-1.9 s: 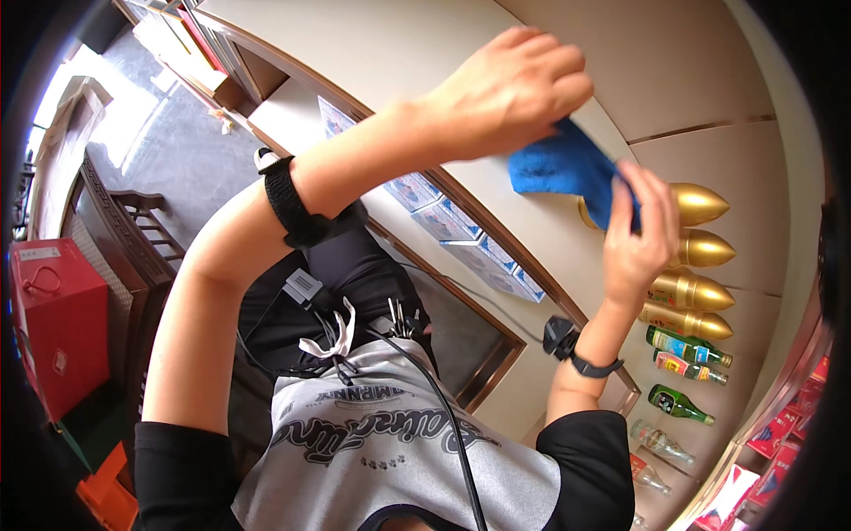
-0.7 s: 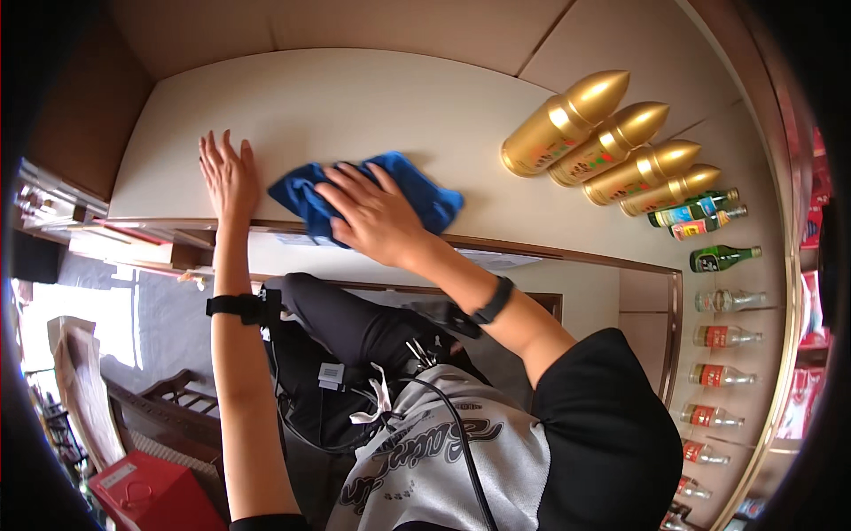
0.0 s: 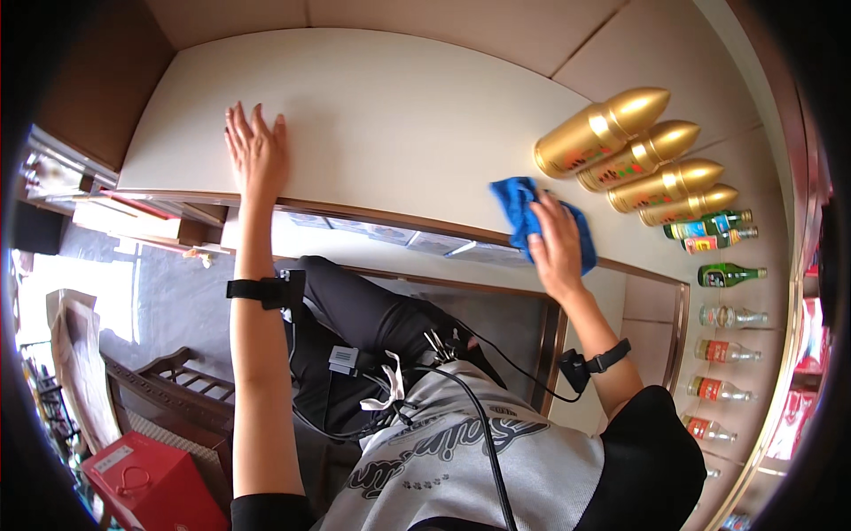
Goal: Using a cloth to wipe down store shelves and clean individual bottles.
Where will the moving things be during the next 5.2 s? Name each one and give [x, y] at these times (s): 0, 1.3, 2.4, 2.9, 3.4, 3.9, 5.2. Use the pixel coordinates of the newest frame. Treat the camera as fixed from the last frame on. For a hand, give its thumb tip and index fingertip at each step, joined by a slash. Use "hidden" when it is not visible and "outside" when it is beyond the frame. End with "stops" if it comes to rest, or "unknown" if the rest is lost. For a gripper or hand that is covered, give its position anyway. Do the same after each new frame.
blue cleaning cloth: [539, 222] [387, 188] [358, 199] [399, 217] [466, 169] [463, 191] [470, 189]
left hand: [281, 118]/[255, 104] [279, 120]/[266, 110] [244, 123]/[251, 114] [411, 213]/[398, 143] unknown
right hand: [535, 235]/[536, 205] [381, 193]/[360, 161] [355, 221]/[306, 209] [412, 196]/[401, 152] [488, 145]/[481, 136] [493, 168]/[481, 165] [499, 167]/[489, 161]

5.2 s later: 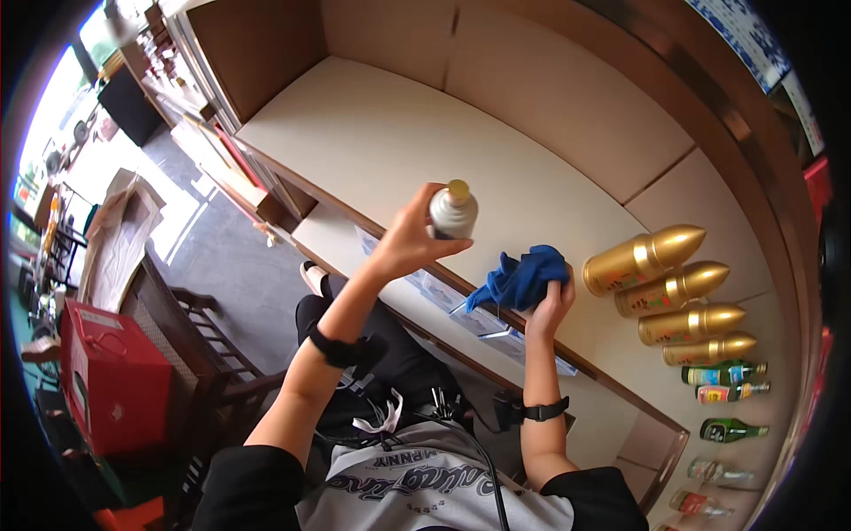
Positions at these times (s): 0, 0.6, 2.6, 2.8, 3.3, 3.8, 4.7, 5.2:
blue cleaning cloth: [521, 279] [524, 300] [414, 311] [392, 371] [398, 338] [406, 303] [548, 248] [526, 266]
white bottle with gold cap: [452, 214] [407, 310] [400, 325] [390, 313] [396, 307] [404, 313] [421, 172] [472, 192]
left hand: [471, 246]/[452, 191] [366, 281]/[426, 276] [357, 297]/[402, 293] [346, 292]/[387, 287] [362, 292]/[388, 286] [365, 291]/[389, 285] [402, 147]/[432, 161] [489, 210]/[473, 174]
right hand: [552, 268]/[546, 261] [552, 270]/[541, 254] [425, 324]/[385, 292] [416, 369]/[371, 346] [418, 336]/[378, 306] [414, 316]/[380, 286] [577, 216]/[575, 200] [543, 286]/[551, 268]

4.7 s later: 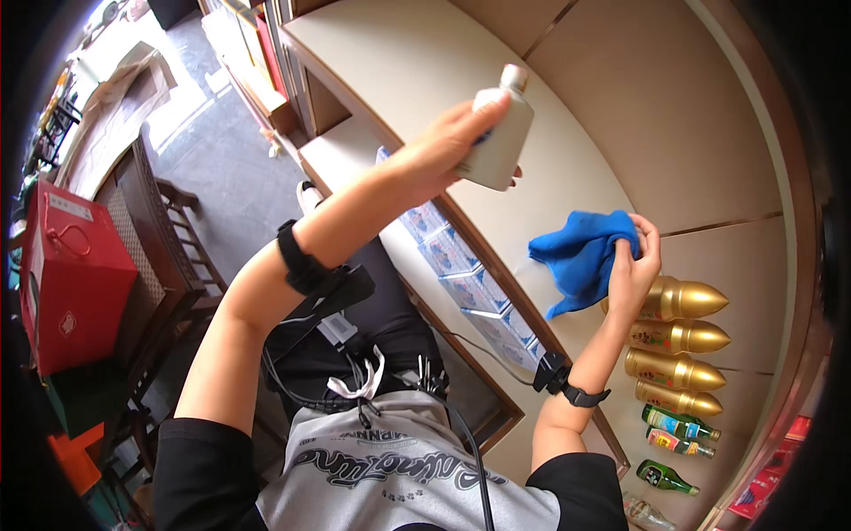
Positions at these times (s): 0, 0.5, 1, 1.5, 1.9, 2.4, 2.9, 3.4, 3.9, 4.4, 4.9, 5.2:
blue cleaning cloth: [585, 255] [551, 262] [565, 237] [532, 224] [526, 232] [526, 235] [525, 236] [528, 237] [526, 245] [532, 245] stops
white bottle with gold cap: [497, 133] [530, 169] [526, 179] [529, 178] stops
left hand: [503, 100]/[516, 126] [545, 197]/[536, 154] [538, 211]/[529, 163] [533, 207]/[529, 164] [533, 209]/[532, 165] [533, 210]/[532, 164] [534, 208]/[531, 165] [534, 207]/[532, 165] [536, 214]/[532, 172] [536, 211]/[535, 167] stops
right hand: [624, 237]/[627, 222] [561, 287]/[574, 273] [594, 222]/[594, 220] [548, 192]/[556, 187] [548, 196]/[552, 183] [554, 191]/[554, 177] [556, 186]/[553, 175] [555, 181]/[547, 177] [556, 202]/[554, 181] [559, 190]/[557, 176] [562, 187]/[558, 176] [560, 179]/[555, 169]

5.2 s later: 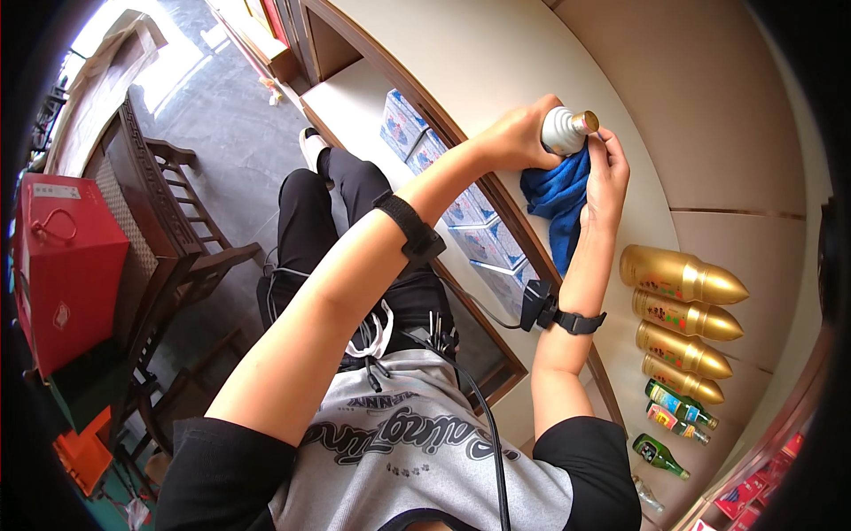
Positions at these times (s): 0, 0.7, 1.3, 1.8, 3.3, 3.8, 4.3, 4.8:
left hand: [563, 161]/[565, 117] [563, 164]/[564, 122] [559, 166]/[568, 120] [564, 173]/[573, 124] [558, 169]/[564, 129] [550, 168]/[561, 132] [545, 166]/[559, 128] [542, 163]/[551, 115]
right hand: [590, 136]/[584, 125] [588, 147]/[584, 131] [590, 151]/[586, 135] [582, 161]/[587, 148] [587, 141]/[585, 125] [582, 133]/[571, 114] [579, 133]/[562, 114] [579, 137]/[571, 119]

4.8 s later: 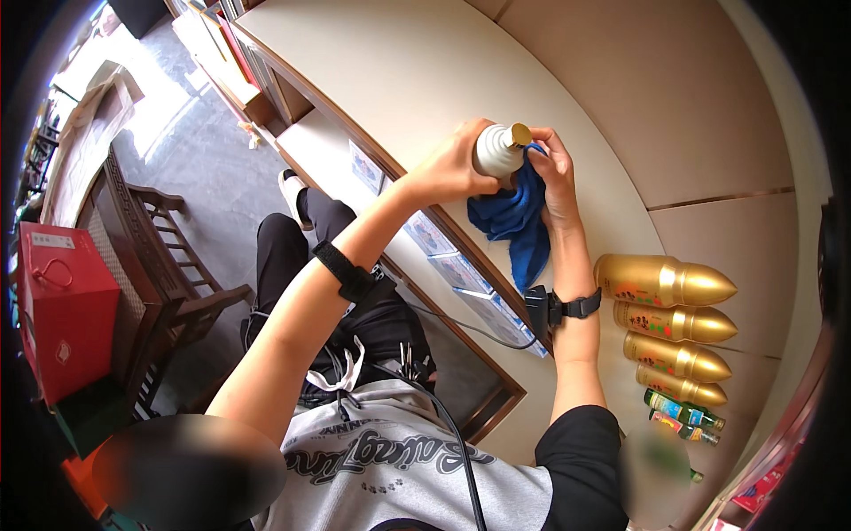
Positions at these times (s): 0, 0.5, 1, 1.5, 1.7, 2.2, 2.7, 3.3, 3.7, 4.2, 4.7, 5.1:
left hand: [494, 184]/[499, 133] [494, 184]/[498, 145] [494, 186]/[498, 144] [493, 188]/[497, 139] [493, 188]/[498, 132] [500, 184]/[499, 133] [497, 185]/[497, 138] [494, 185]/[503, 137] [489, 183]/[502, 145] [509, 190]/[503, 127] stops

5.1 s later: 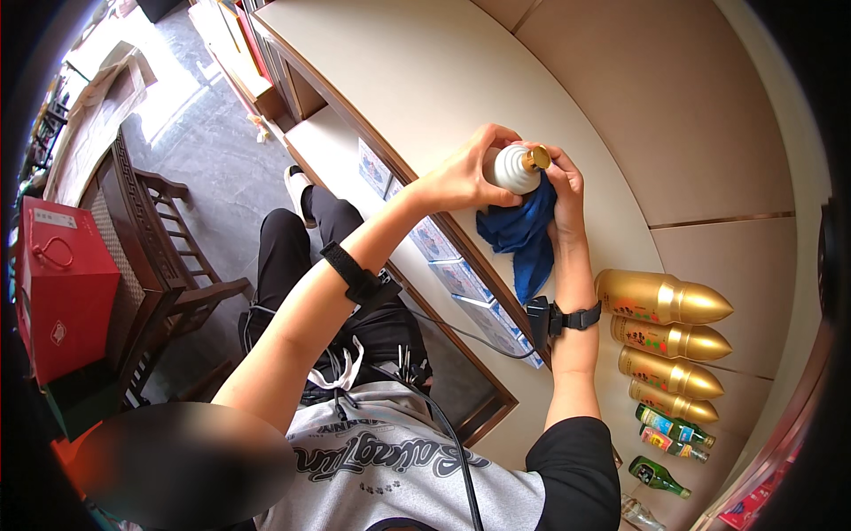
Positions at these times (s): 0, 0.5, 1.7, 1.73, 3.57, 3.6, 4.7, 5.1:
left hand: [517, 204]/[517, 139] [509, 196]/[516, 138] [504, 204]/[526, 143] [503, 204]/[527, 144] [499, 195]/[516, 138] stops
right hand: [547, 165]/[529, 147] [543, 163]/[535, 147] [546, 166]/[533, 152] [545, 166]/[534, 152] [557, 180]/[532, 134] [558, 180]/[534, 134] [533, 170]/[518, 139] [529, 177]/[516, 140]

